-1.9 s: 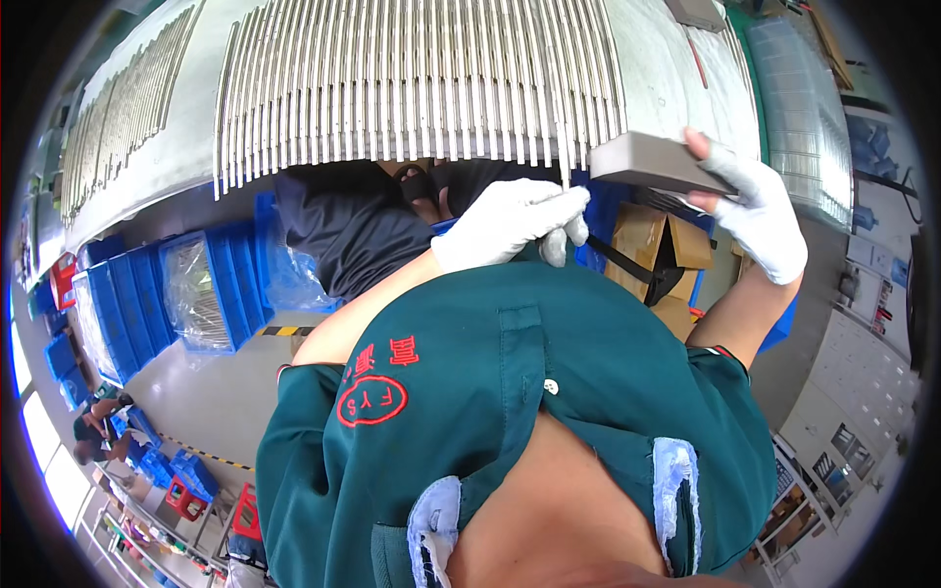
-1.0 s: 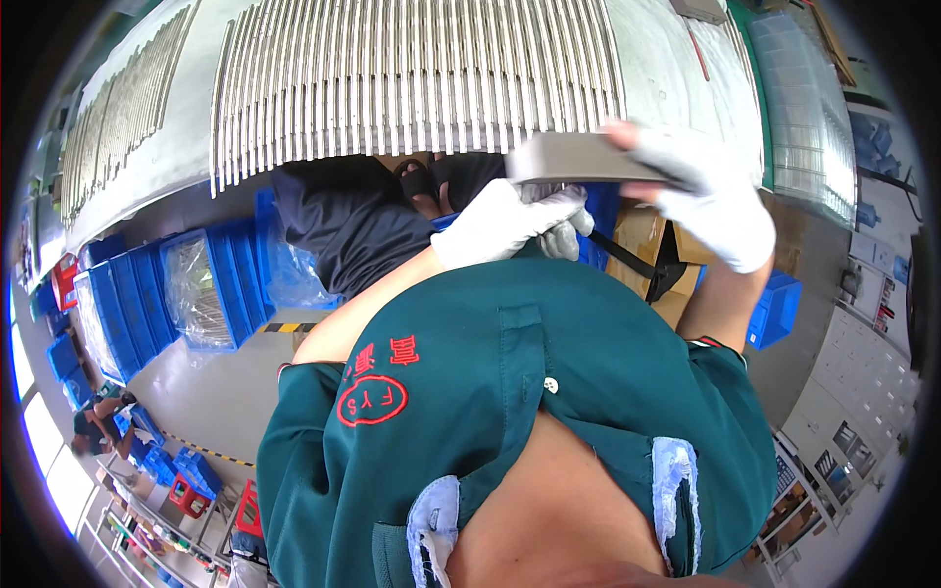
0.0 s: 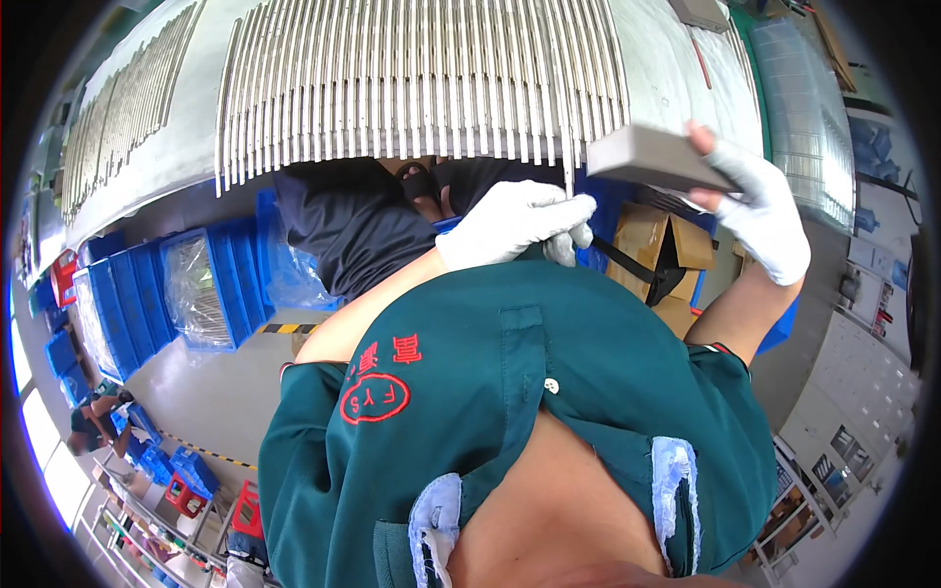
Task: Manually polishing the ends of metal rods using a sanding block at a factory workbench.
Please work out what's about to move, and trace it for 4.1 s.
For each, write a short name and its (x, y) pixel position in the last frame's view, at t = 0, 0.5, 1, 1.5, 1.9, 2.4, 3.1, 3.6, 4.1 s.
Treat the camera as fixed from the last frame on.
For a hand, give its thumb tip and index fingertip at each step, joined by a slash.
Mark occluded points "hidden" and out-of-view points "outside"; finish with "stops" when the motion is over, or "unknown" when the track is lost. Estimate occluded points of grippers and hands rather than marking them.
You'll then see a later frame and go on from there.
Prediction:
gray sanding block: (657, 159) (609, 152) (752, 55) (739, 39) (627, 2) outside outside outside (660, 5)
steel rod: (562, 85) (559, 84) (557, 79) (556, 65) (552, 63) hidden hidden hidden hidden
batch of steel rods: (588, 72) (588, 72) (588, 72) (588, 72) (577, 75) (585, 76) (577, 68) (571, 65) (608, 71)
left hand: (590, 205)/(583, 229) (581, 196)/(587, 217) (569, 186)/(580, 216) (551, 177)/(570, 176) (416, 190)/(446, 181) (372, 216)/(326, 186) (385, 223)/(370, 230) (383, 228)/(370, 245) (386, 235)/(372, 256)
right hand: (689, 215)/(677, 140) (661, 199)/(637, 122) (766, 103)/(768, 62) (782, 71)/(723, 21) outside outside outside outside outside

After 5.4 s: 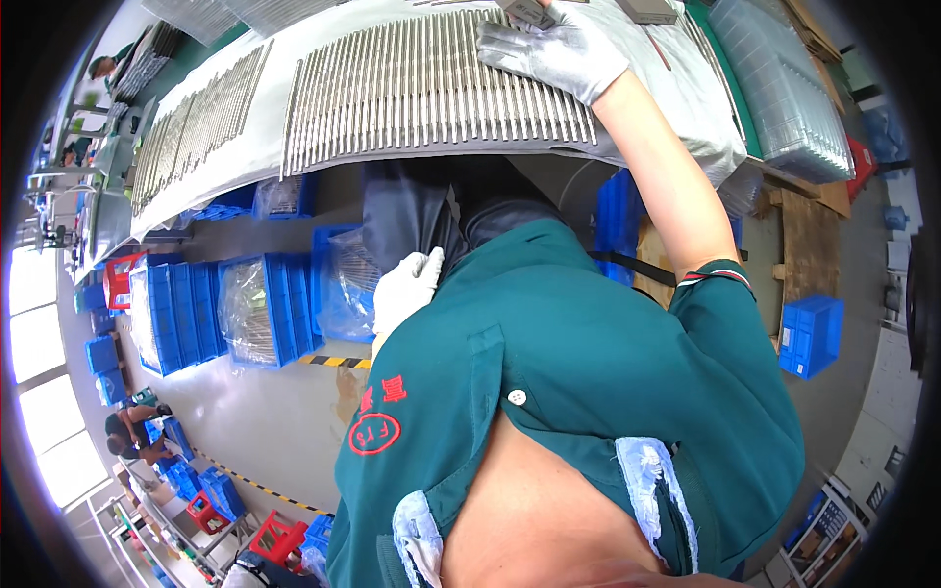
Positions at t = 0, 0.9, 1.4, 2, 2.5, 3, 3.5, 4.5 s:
gray sanding block: (523, 10) (594, 68) (575, 107) (596, 107) (560, 101) (508, 121) (638, 64) (533, 120)
batch of steel rods: (540, 85) (525, 64) stops
left hand: (439, 254)/(428, 275) (536, 154)/(527, 187) (539, 155)/(552, 193) (547, 162)/(555, 202) (553, 164)/(558, 204) (550, 169)/(550, 209) (538, 163)/(551, 202) (551, 168)/(552, 206)
right hand: (545, 7)/(500, 22) (613, 95)/(614, 42) (614, 137)/(585, 83) (630, 120)/(599, 83) (594, 123)/(564, 77) (550, 136)/(508, 94) (664, 89)/(667, 38) (576, 132)/(545, 90)

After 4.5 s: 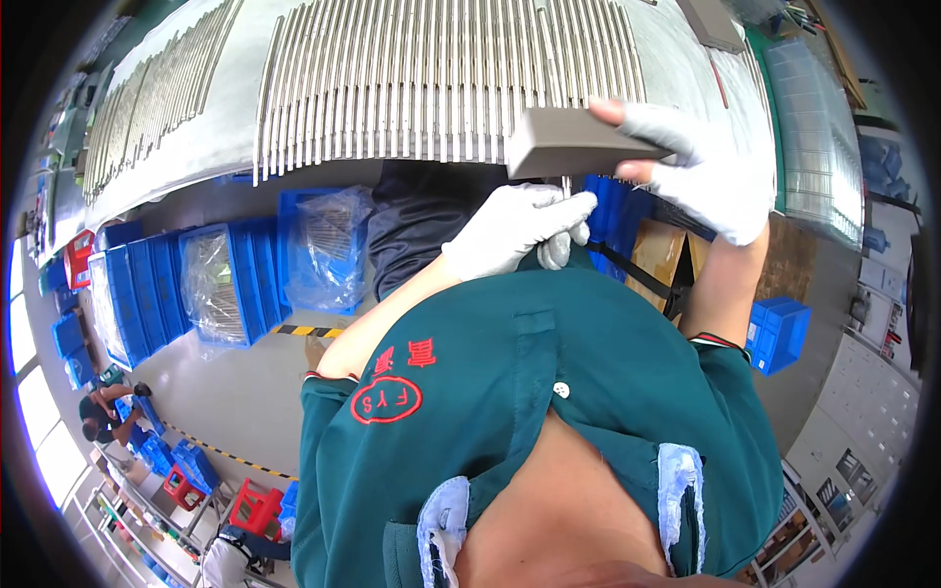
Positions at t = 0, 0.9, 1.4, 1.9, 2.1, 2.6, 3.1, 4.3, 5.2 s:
gray sanding block: (582, 143) (682, 115) (684, 117) (760, 80) (791, 87) (684, 32) (642, 20) (690, 44) (612, 12)
batch of steel rods: (597, 79) (597, 79) (597, 79) (597, 79) (597, 79) (611, 82) (626, 92) (657, 97) (631, 103)
left hand: (588, 199)/(578, 236) (572, 190)/(570, 220) (567, 188)/(571, 219) (569, 199)/(581, 222) (564, 186)/(582, 202) (514, 186)/(532, 195) (390, 186)/(378, 179) (392, 187)/(386, 169) (388, 191)/(383, 177)
right hand: (631, 173)/(603, 108) (705, 157)/(715, 88) (708, 157)/(719, 93) (765, 119)/(792, 86) (796, 130)/(799, 99) (697, 24)/(633, 6) (670, 4)/(601, 7) (720, 22)/(667, 10) outside/(571, 4)

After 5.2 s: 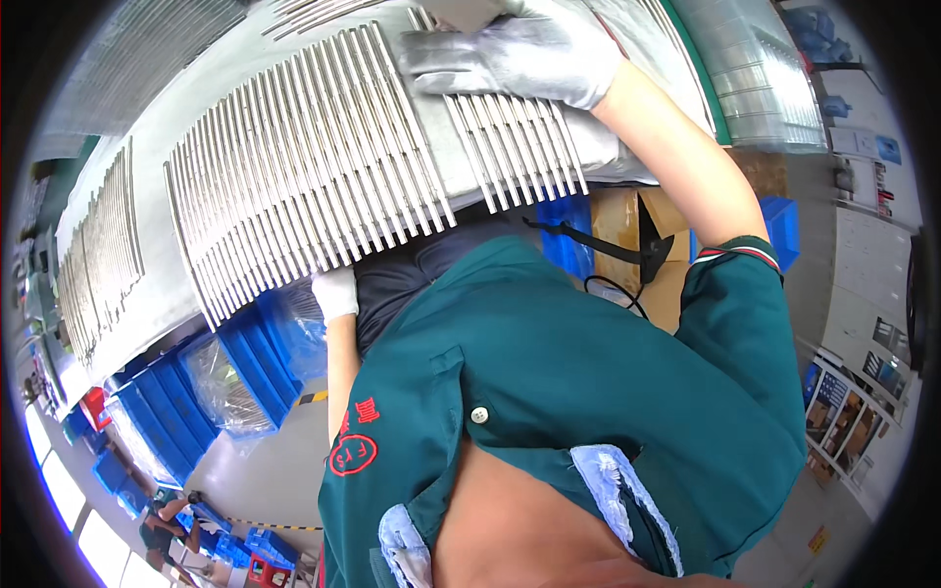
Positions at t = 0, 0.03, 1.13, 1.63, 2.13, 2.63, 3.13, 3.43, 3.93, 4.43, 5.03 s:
gray sanding block: (462, 12) (448, 13) (312, 26) (439, 7) (364, 32) outside (222, 99) (305, 62) (338, 43) (283, 76) outside
batch of steel rods: (394, 126) (394, 126) (396, 136) (436, 120) (392, 137) (454, 113) (434, 124) stops
batch of steel rods: (326, 144) (326, 144) (326, 144) (326, 144) (326, 144) (326, 144) (336, 157) (364, 143) (379, 141) (342, 158) (397, 128)
left hand: (340, 256)/(332, 244) (342, 256)/(334, 243) (353, 251)/(347, 244) (357, 250)/(351, 247) (359, 246)/(352, 245) (360, 244)/(352, 243) (360, 244)/(353, 243) (363, 242)/(357, 243) (363, 242)/(356, 241) (362, 241)/(355, 239) (363, 253)/(400, 232)
right hand: outside/(417, 24) outside/(404, 31) outside/(315, 12) outside outside/(330, 12) outside (251, 40)/(218, 93) (319, 7)/(277, 52) outside/(307, 34) (299, 20)/(261, 61) outside

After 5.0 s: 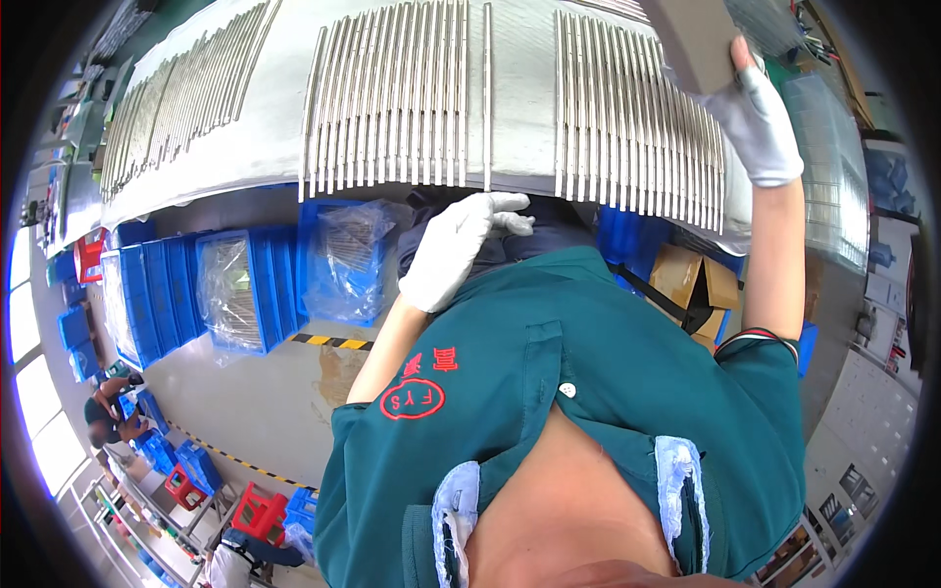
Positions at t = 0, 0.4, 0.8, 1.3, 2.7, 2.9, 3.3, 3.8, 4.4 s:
gray sanding block: (694, 38) (686, 104) (668, 89) (644, 99) (601, 117) (584, 113) (567, 114) (534, 126) (640, 120)
steel rod: (487, 94) (492, 89) (508, 97) (539, 99) (554, 103) (555, 112) (559, 114) (543, 115) (550, 102)
left hand: (490, 199)/(520, 200) (478, 164)/(520, 193) (534, 194)/(521, 215) (544, 190)/(530, 214) (567, 191)/(561, 239) (570, 195)/(564, 236) (577, 202)/(569, 238) (575, 212)/(561, 236) (553, 189)/(562, 229)
right hand: (742, 47)/(696, 29) (715, 108)/(714, 79) (680, 122)/(684, 64) (638, 140)/(638, 68) (620, 198)/(590, 120) (600, 192)/(571, 117) (597, 189)/(560, 119) (567, 201)/(528, 126) (648, 179)/(644, 98)

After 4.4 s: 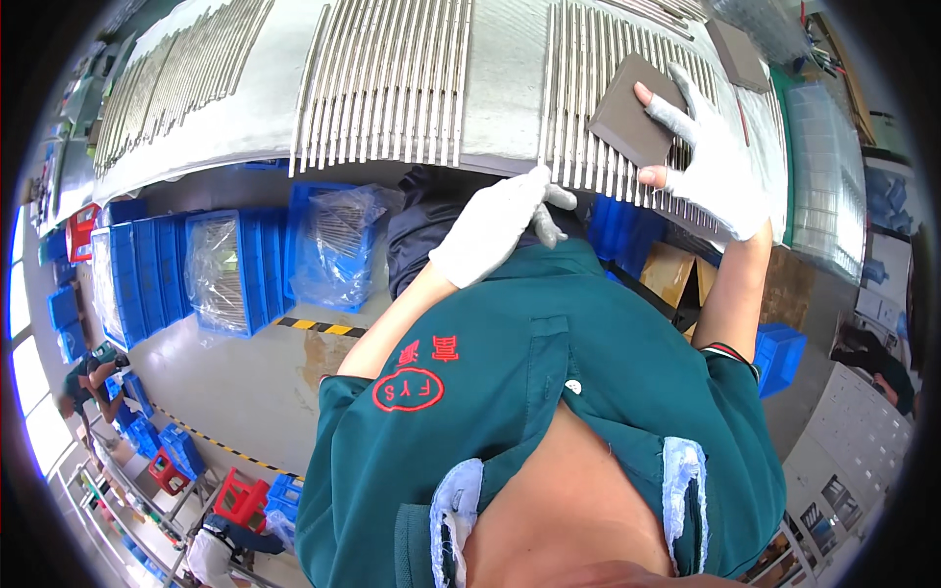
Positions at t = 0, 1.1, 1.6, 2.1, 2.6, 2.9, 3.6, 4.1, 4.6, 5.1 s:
gray sanding block: (637, 112) (647, 98) (563, 107) (636, 111) (542, 101) (546, 95) (569, 101) (593, 104) (598, 103) (563, 100)
left hand: (545, 174)/(553, 216) (551, 185)/(543, 220) (555, 186)/(546, 228) (554, 183)/(537, 219) (550, 182)/(545, 222) (559, 187)/(544, 230) (567, 195)/(547, 232) stops
right hand: (642, 170)/(641, 90) (650, 170)/(644, 88) (585, 177)/(548, 109) (645, 180)/(630, 99) (572, 181)/(537, 107) (571, 175)/(539, 102) (583, 181)/(555, 103) (613, 175)/(582, 103) (600, 177)/(581, 98) (583, 175)/(553, 101)

